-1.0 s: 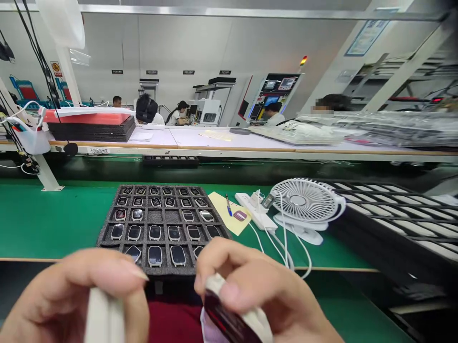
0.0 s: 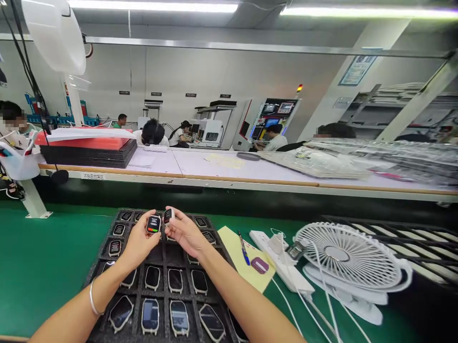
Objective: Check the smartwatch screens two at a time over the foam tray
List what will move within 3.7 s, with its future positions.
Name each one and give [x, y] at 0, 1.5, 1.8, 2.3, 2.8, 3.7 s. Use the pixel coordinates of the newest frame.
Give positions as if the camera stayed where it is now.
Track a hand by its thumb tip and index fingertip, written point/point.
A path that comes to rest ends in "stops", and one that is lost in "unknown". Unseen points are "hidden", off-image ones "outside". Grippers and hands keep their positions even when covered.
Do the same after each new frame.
silver smartwatch body: [154, 224] [161, 228] [162, 229] [161, 230] [160, 231] [163, 234]
silver smartwatch body: [169, 215] [177, 229] [177, 230] [176, 231] [175, 231] [179, 233]
left hand: [160, 235]/[156, 213] [165, 235]/[161, 216] [165, 238]/[163, 220] stops
right hand: [169, 221]/[166, 210] [177, 237]/[173, 221] [177, 238]/[173, 221] [174, 239]/[172, 222] [175, 240]/[172, 223] [174, 237]/[174, 226]

